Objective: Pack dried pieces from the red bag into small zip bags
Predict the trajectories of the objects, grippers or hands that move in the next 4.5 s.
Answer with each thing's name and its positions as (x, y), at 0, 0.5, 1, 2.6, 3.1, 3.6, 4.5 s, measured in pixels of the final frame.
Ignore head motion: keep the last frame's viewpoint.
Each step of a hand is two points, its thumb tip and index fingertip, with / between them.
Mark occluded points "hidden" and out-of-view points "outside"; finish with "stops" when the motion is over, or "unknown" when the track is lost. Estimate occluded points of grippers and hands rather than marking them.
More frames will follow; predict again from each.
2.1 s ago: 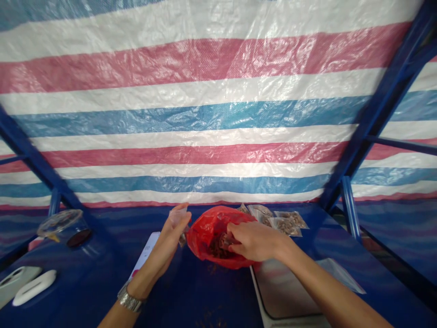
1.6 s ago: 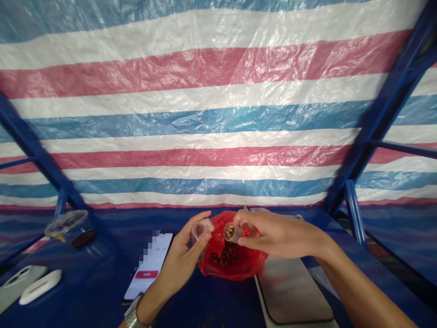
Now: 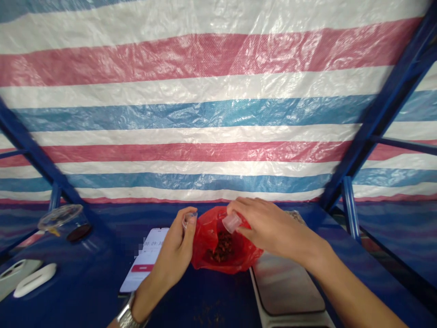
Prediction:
small clear plastic scoop cup: (231, 221) hidden hidden hidden (223, 237) stops
small clear zip bag: (189, 221) (198, 235) hidden (199, 231) (197, 232) (195, 232) (194, 229)
red plastic bag of dried pieces: (224, 241) (226, 239) (225, 240) (225, 233) stops
left hand: (196, 218)/(196, 211) (210, 245)/(207, 237) unknown
right hand: (239, 225)/(229, 221) (239, 229)/(226, 222) (232, 239)/(215, 228) unknown

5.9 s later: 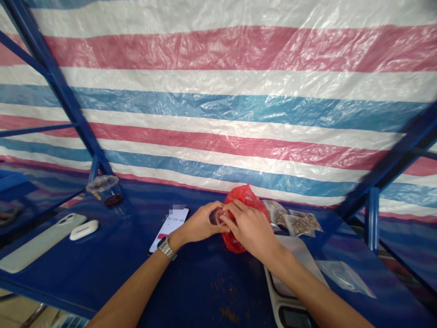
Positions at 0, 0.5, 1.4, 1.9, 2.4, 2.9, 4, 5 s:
small clear plastic scoop cup: (238, 223) (238, 223) (239, 219) (235, 222) (228, 216) (231, 203) (237, 224) (235, 219)
small clear zip bag: (216, 217) (209, 205) (213, 210) (218, 223) (221, 223) (220, 220) (216, 231) (214, 218)
red plastic bag of dried pieces: (244, 215) (244, 215) (244, 215) (244, 215) (244, 215) (244, 215) (247, 226) (244, 221)
left hand: (232, 227)/(227, 216) (218, 207)/(215, 201) (225, 212)/(222, 210) (235, 227)/(228, 224) (236, 229)/(229, 220) (234, 222)/(226, 218) (228, 222)/(223, 221) (227, 214)/(218, 212)
right hand: (224, 215)/(226, 213) (209, 247)/(208, 247) (240, 209)/(236, 212) (243, 223)/(238, 220) (238, 216)/(233, 216) (244, 205)/(231, 205) (242, 228)/(239, 223) (242, 225)/(239, 220)

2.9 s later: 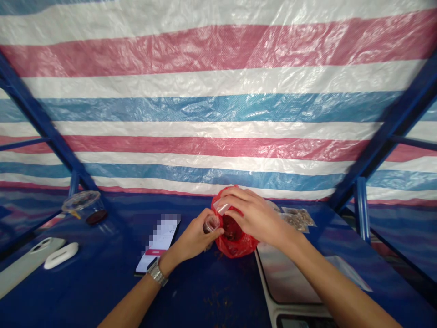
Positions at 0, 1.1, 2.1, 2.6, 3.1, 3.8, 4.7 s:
small clear plastic scoop cup: (221, 208) (231, 229) (229, 223) (221, 224) (217, 222) (235, 237) (238, 237)
small clear zip bag: (211, 227) (207, 240) (204, 227) (214, 230) (213, 229) (209, 237) (208, 241)
red plastic bag of dried pieces: (235, 226) (237, 232) (235, 226) (241, 233) (241, 233) (233, 233) (240, 237)
left hand: (225, 228)/(217, 224) (219, 229)/(214, 228) (218, 220)/(209, 219) (226, 228)/(222, 225) (228, 228)/(222, 220) (219, 236)/(210, 235) (221, 240)/(217, 230)
right hand: (233, 210)/(219, 211) (235, 233)/(232, 227) (235, 230)/(231, 224) (226, 229)/(219, 222) (228, 223)/(212, 220) (237, 240)/(231, 233) (244, 242)/(234, 236)

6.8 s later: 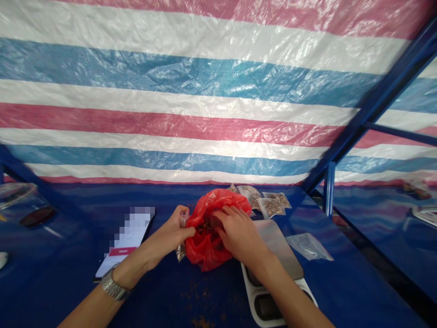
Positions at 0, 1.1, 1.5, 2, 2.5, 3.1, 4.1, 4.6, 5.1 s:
small clear plastic scoop cup: (214, 221) (214, 207) (202, 220) (201, 214) (217, 218) (216, 219) (216, 222) (218, 220) (216, 212)
small clear zip bag: (182, 234) (194, 226) (197, 228) (197, 225) (188, 220) (188, 226) (186, 225) (187, 224) (186, 221)
red plastic bag of dried pieces: (214, 229) (220, 218) (220, 218) (220, 218) (220, 218) (220, 220) (219, 218) (219, 216) (217, 212)
left hand: (197, 231)/(192, 217) (213, 230)/(202, 205) (212, 229)/(204, 206) (213, 232)/(202, 204) (203, 222)/(194, 203) (204, 221)/(200, 205) (202, 217)/(198, 205) (204, 217)/(197, 203) (204, 217)/(196, 201)
right hand: (220, 225)/(211, 216) (217, 213)/(210, 204) (210, 224)/(192, 216) (210, 219)/(194, 208) (224, 222)/(210, 218) (219, 228)/(213, 222) (217, 229)/(213, 221) (220, 228)/(214, 220) (220, 219)/(215, 210)

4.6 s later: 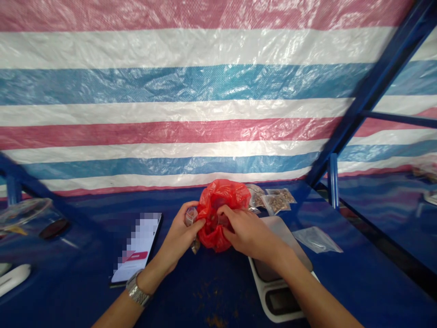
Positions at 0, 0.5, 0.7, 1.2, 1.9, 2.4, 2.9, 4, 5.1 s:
small clear plastic scoop cup: (223, 220) (220, 212) (216, 203) (207, 213) (223, 232) stops
small clear zip bag: (193, 226) (191, 223) (193, 221) (199, 225) (181, 202) (229, 211) (273, 237) (276, 235) (235, 209)
red plastic bag of dried pieces: (222, 215) (221, 212) (217, 208) (217, 208) (217, 208) (217, 208) (217, 208) (217, 208) (217, 219)
left hand: (208, 218)/(202, 205) (209, 217)/(200, 204) (208, 216)/(199, 205) (216, 223)/(209, 210) (191, 207)/(173, 190) (211, 224)/(202, 195) (204, 232)/(213, 235) (213, 236)/(219, 237) (215, 255)/(228, 263)
right hand: (225, 228)/(219, 221) (224, 219)/(219, 210) (220, 209)/(215, 198) (213, 217)/(201, 207) (214, 212)/(208, 201) (232, 198)/(232, 191) (260, 213)/(253, 207) (267, 232)/(260, 214) (237, 213)/(227, 207)

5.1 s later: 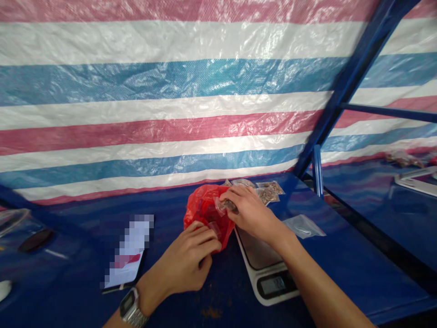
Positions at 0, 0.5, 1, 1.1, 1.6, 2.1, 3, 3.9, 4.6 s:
small clear zip bag: (226, 205) (224, 209) (235, 202) (247, 205) (264, 226) (264, 226) (260, 225) (224, 205) (223, 208)
left hand: (208, 251)/(221, 257) (211, 256)/(222, 262) (210, 250)/(220, 256) (208, 245)/(218, 251) (205, 235)/(213, 239) (203, 239)/(214, 236) (197, 242)/(213, 238) (205, 252)/(217, 256) (205, 255)/(219, 258)
right hand: (229, 208)/(219, 203) (227, 211)/(217, 207) (232, 207)/(223, 197) (243, 214)/(232, 205) (258, 214)/(246, 200) (267, 232)/(252, 211) (268, 240)/(253, 217) (224, 208)/(221, 203) (222, 204)/(223, 206)

